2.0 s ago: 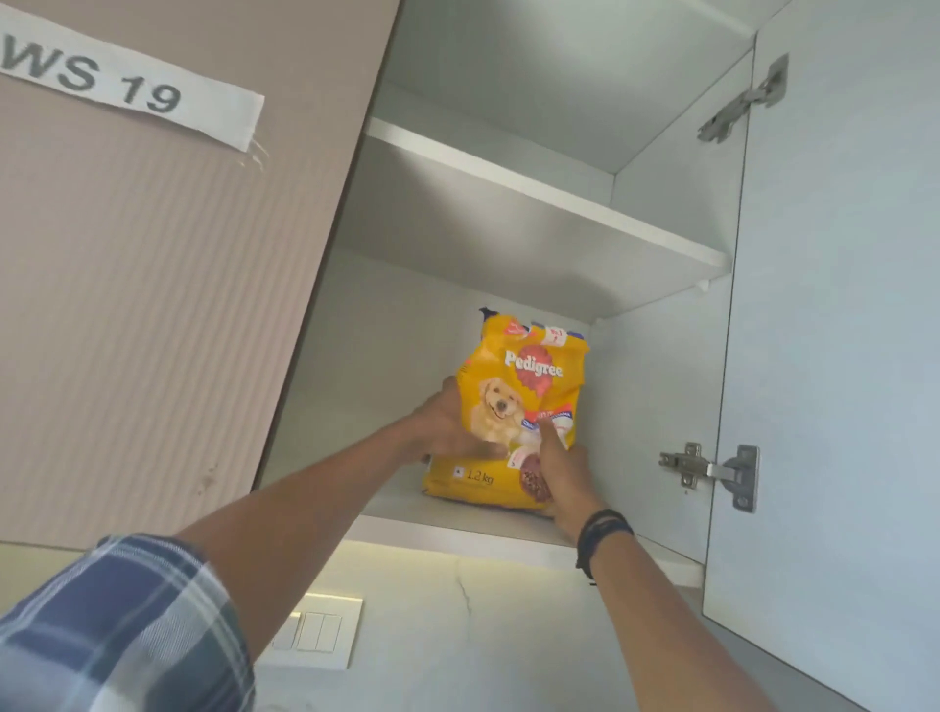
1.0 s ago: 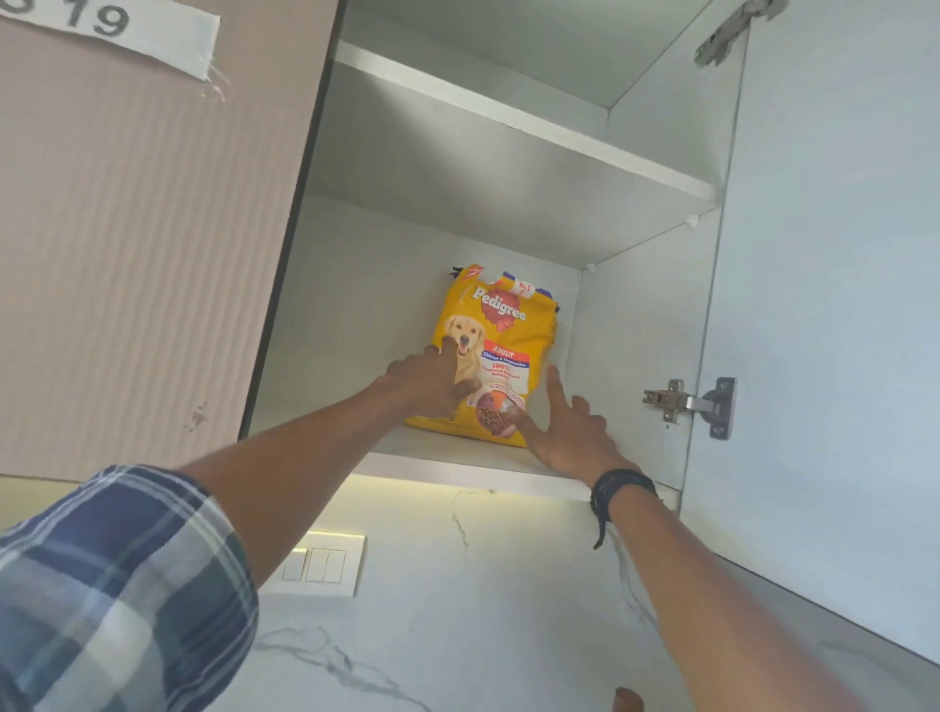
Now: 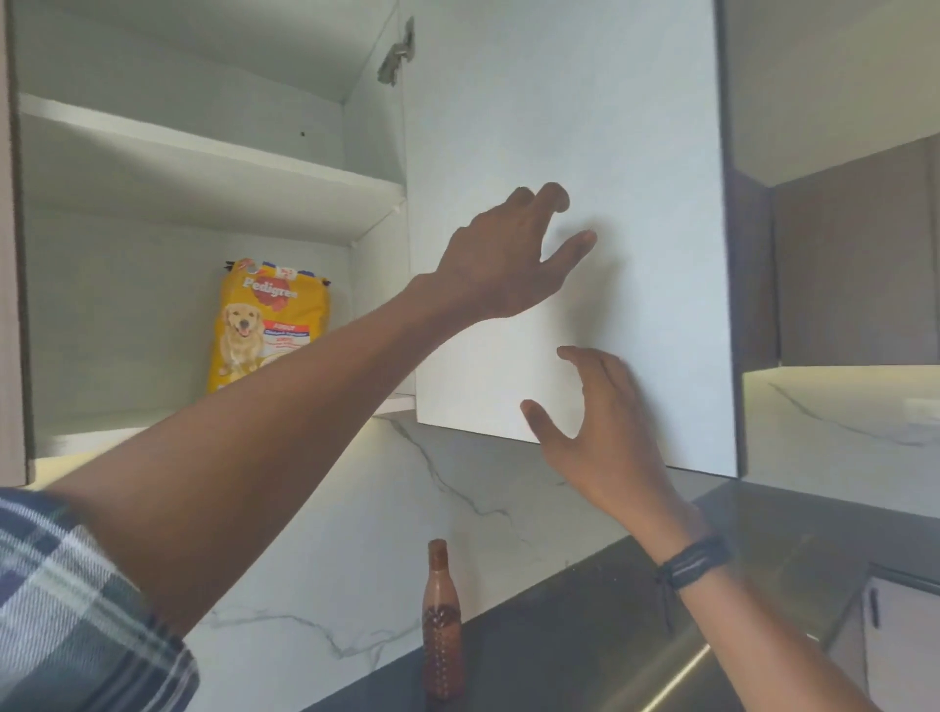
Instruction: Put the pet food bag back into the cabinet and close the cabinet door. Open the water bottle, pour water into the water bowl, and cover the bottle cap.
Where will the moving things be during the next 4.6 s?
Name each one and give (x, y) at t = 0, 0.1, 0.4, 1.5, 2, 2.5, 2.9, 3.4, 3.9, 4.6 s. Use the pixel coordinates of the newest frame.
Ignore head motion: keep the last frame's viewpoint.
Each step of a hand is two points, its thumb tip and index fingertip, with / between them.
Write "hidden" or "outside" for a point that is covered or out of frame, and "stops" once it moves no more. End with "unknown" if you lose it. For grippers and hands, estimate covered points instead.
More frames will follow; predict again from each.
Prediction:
cabinet door with task sheet: (566, 191) (566, 191) (548, 159) (207, 156) (228, 237) (258, 250) (254, 261) (238, 267) (229, 285) (229, 285)
left hand: (588, 231)/(559, 207) (609, 233)/(582, 209) (576, 266)/(549, 243) (137, 157)/(120, 171) (47, 230)/(24, 149) (53, 309)/(50, 251) (59, 312)/(56, 263) (62, 311)/(60, 263) (109, 435)/(98, 380) (301, 635)/(295, 595)
right hand: (531, 402)/(558, 350) (576, 390)/(601, 347) (686, 370)/(753, 315) (62, 475)/(132, 387) (134, 441)/(176, 364) (163, 427)/(191, 366) (165, 423)/(192, 367) (168, 420)/(182, 371) (193, 518)/(234, 452) (387, 657)/(437, 605)

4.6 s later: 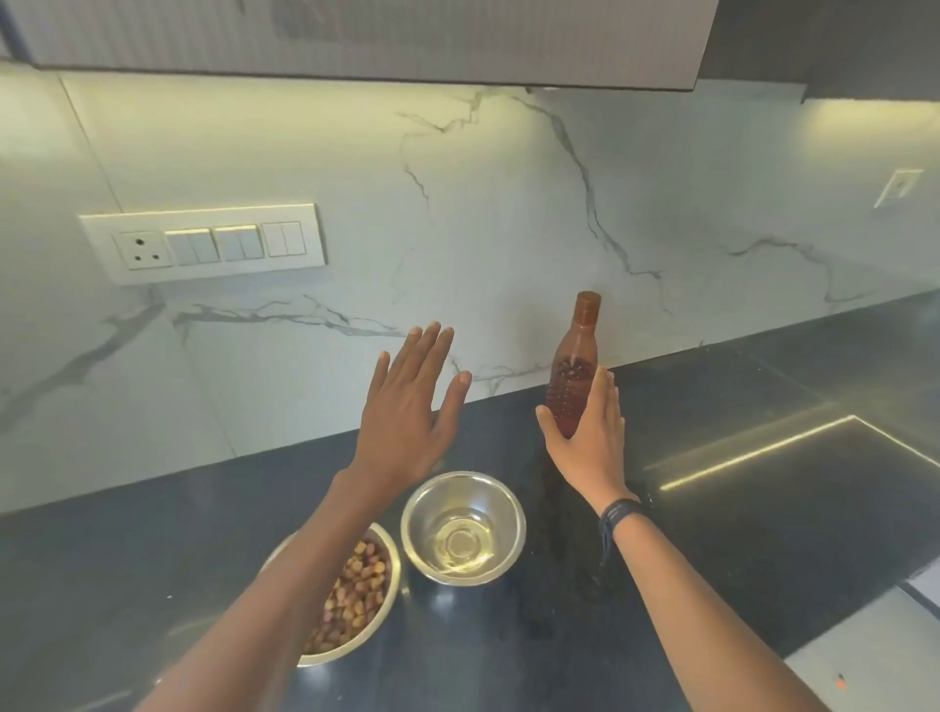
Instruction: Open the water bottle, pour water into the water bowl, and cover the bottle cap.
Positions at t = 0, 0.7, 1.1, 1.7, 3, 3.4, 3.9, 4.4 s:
red plastic water bottle: (571, 377) (580, 367) (582, 400) (572, 485) (559, 501) stops
orange-brown bottle cap: (586, 308) (585, 310) (596, 350) (595, 405) (579, 412) (593, 409) stops
left hand: (462, 373)/(448, 327) (488, 386)/(462, 358) (517, 371)/(495, 350) (634, 398)/(619, 351) (623, 430)/(568, 388) (621, 423)/(585, 386) (605, 435)/(594, 373) (615, 429)/(590, 373)
right hand: (541, 406)/(602, 366) (555, 354)/(586, 335) (561, 392)/(572, 386) (550, 465)/(551, 442) (544, 457)/(556, 470) (550, 449)/(558, 465) (550, 452)/(559, 461) (548, 454)/(556, 455)

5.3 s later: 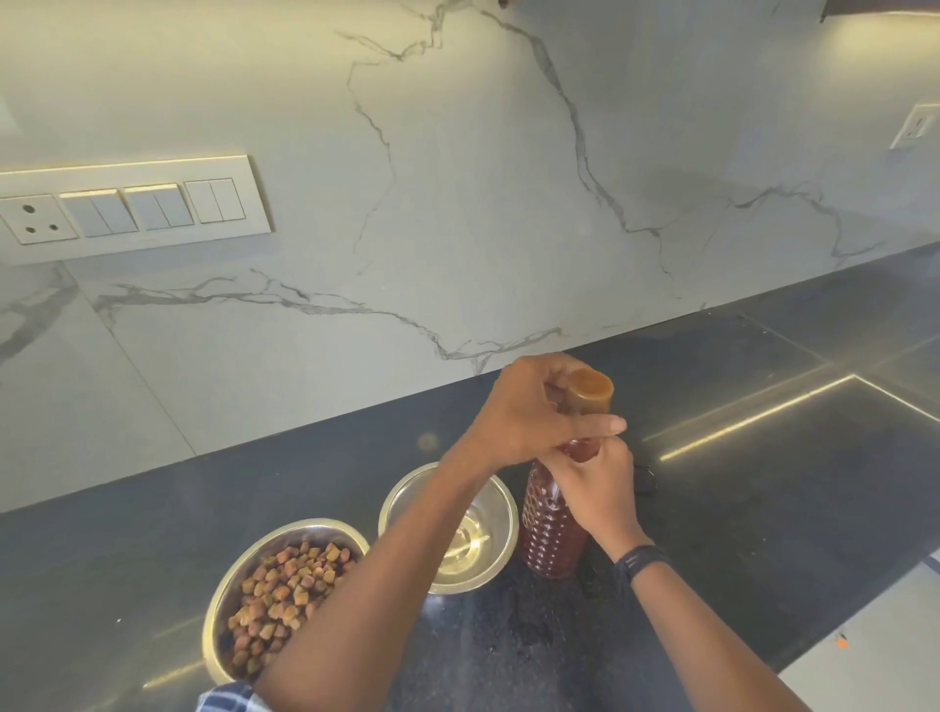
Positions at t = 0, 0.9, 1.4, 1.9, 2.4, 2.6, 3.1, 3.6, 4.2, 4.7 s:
red plastic water bottle: (560, 499) (562, 480) (563, 486) (567, 509) (565, 533) (564, 537) (576, 536) (582, 539) stops
orange-brown bottle cap: (587, 392) (388, 384) (371, 471) (347, 550) (342, 557) (339, 558) (329, 556) (338, 552) (350, 547) (348, 548)
left hand: (620, 419)/(599, 383) (375, 362)/(392, 363) (363, 449)/(387, 454) (337, 529)/(353, 531) (329, 536)/(347, 532) (325, 536)/(340, 533) (312, 537)/(330, 531) (321, 533)/(337, 524) (338, 525)/(351, 520) (338, 528)/(349, 523)
right hand: (538, 444)/(550, 453) (522, 515)/(570, 445) (539, 539)/(558, 466) (572, 566)/(547, 465) (578, 592)/(552, 489) (580, 595)/(552, 492) (581, 595)/(555, 493) (585, 592)/(558, 490) stops

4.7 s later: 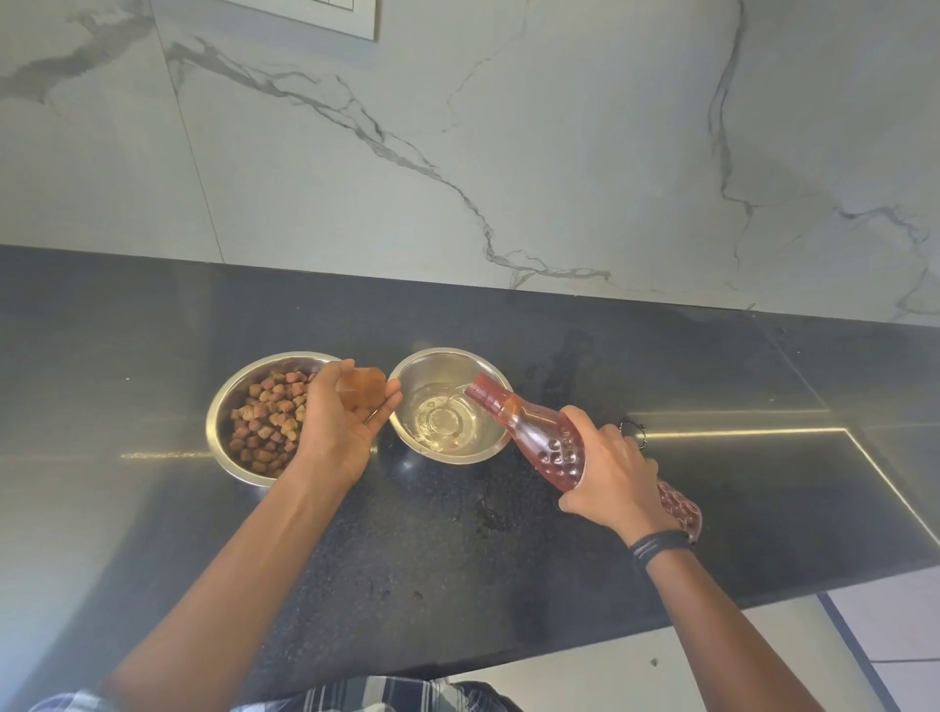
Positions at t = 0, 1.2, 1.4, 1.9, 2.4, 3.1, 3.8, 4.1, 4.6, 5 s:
right hand: (564, 502)/(566, 411) (565, 501)/(570, 407) (566, 500)/(570, 406) (563, 502)/(569, 407) (569, 498)/(572, 403) (569, 494)/(570, 402) (571, 491)/(573, 398) (570, 490)/(572, 399) (571, 487)/(576, 395) (579, 483)/(579, 393)

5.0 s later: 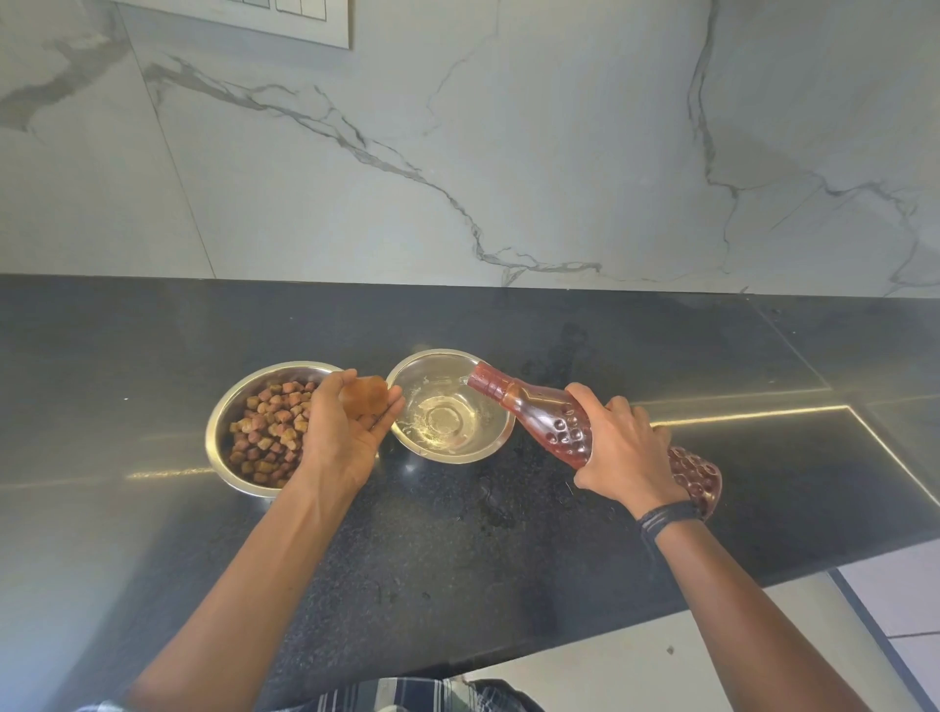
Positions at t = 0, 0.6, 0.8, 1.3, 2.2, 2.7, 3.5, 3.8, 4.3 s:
red plastic water bottle: (589, 439) (587, 438) (588, 438) (587, 442) (560, 419) (598, 350) (580, 326) stops
orange-brown bottle cap: (364, 396) (362, 397) (364, 398) (368, 389) (374, 361) (522, 218) (670, 209) (666, 229) (653, 234)
left hand: (359, 375)/(368, 379) (358, 375)/(367, 380) (357, 375)/(364, 380) (366, 368)/(369, 373) (367, 340)/(383, 346) (557, 200)/(531, 201) (687, 222)/(651, 208) (663, 233)/(639, 228) (654, 231)/(639, 218)
right hand: (580, 475)/(574, 385) (576, 474)/(573, 383) (574, 476)/(573, 384) (580, 475)/(574, 387) (550, 468)/(570, 378) (562, 372)/(614, 326) (559, 343)/(601, 299) stops

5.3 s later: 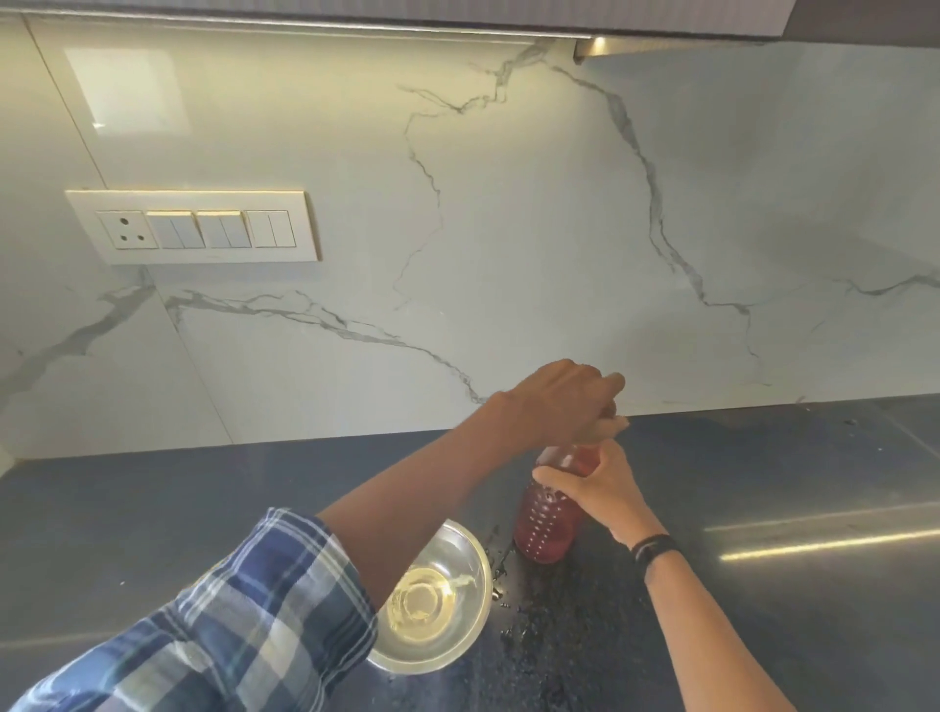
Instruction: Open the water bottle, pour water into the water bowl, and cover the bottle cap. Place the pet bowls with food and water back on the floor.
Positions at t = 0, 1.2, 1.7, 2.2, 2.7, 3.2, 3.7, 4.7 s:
red plastic water bottle: (558, 495) (564, 441) (568, 448) (568, 448) (568, 448) (568, 448) (568, 448) hidden
orange-brown bottle cap: (599, 411) (585, 367) (583, 370) (583, 370) (583, 370) (583, 370) hidden hidden
steel bowl of kibble: (241, 623) (241, 623) (241, 623) (251, 625) (242, 633) outside outside hidden
steel water bowl: (421, 596) (421, 596) (420, 588) (421, 588) (408, 601) (348, 668) outside hidden
left hand: (617, 407)/(591, 399) (412, 496)/(394, 461) (274, 614)/(233, 599) (217, 673)/(210, 666) (214, 684)/(214, 660) outside outside unknown
right hand: (535, 476)/(550, 462) (526, 417)/(609, 400) (444, 608)/(489, 588) (434, 629)/(454, 610) (407, 657)/(437, 608) outside/(379, 667) outside unknown

